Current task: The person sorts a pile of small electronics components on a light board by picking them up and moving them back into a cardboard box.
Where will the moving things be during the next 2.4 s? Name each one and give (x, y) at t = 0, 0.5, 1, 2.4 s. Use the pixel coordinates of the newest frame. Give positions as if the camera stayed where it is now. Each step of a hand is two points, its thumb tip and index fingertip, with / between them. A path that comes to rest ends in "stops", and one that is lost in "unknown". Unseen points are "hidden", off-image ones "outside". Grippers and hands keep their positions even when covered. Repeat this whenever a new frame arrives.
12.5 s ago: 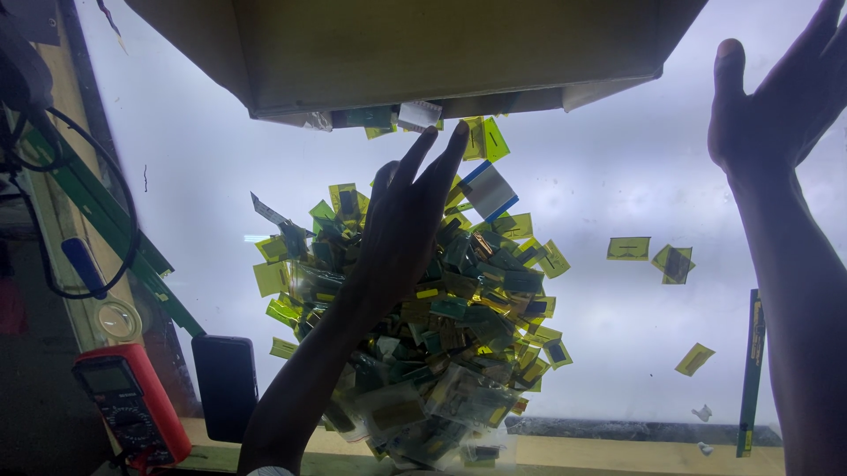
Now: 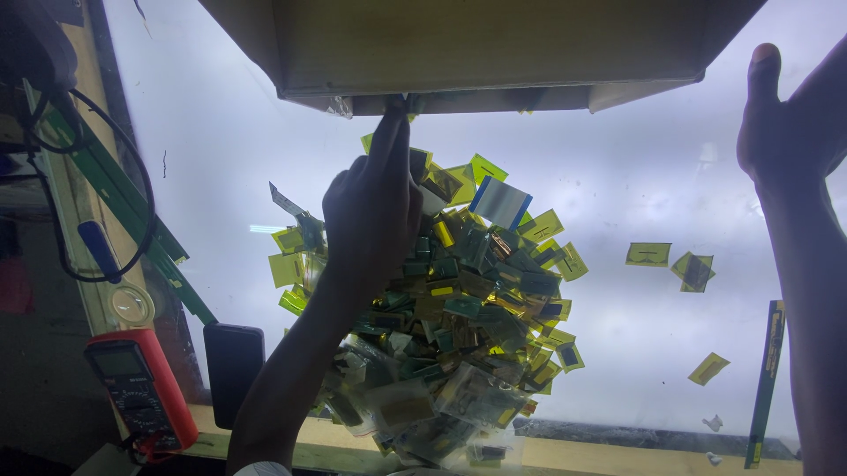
left hand: (411, 174)/(399, 113) (409, 167)/(423, 136) (460, 155)/(450, 152) (493, 135)/(485, 125)

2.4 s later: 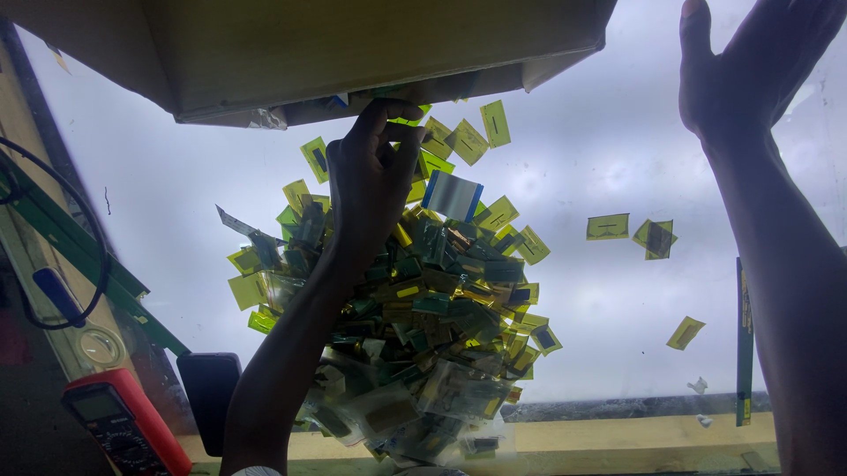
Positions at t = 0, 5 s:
left hand: (424, 129)/(416, 119) (476, 289)/(517, 245)

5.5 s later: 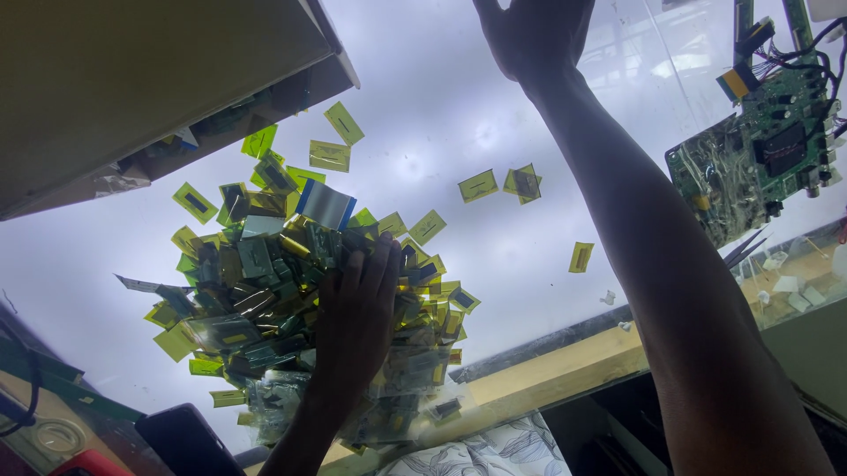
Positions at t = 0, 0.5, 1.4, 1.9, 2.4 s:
white ribbon cable with blue ends: (326, 205) (322, 203) (332, 223) stops
pile of yellow-green film chips: (307, 312) (303, 326) (298, 336) stops
left hand: (382, 291)/(394, 241) (346, 271)/(330, 223) (264, 179)/(209, 142) (294, 241)/(242, 207) (271, 247)/(240, 214)

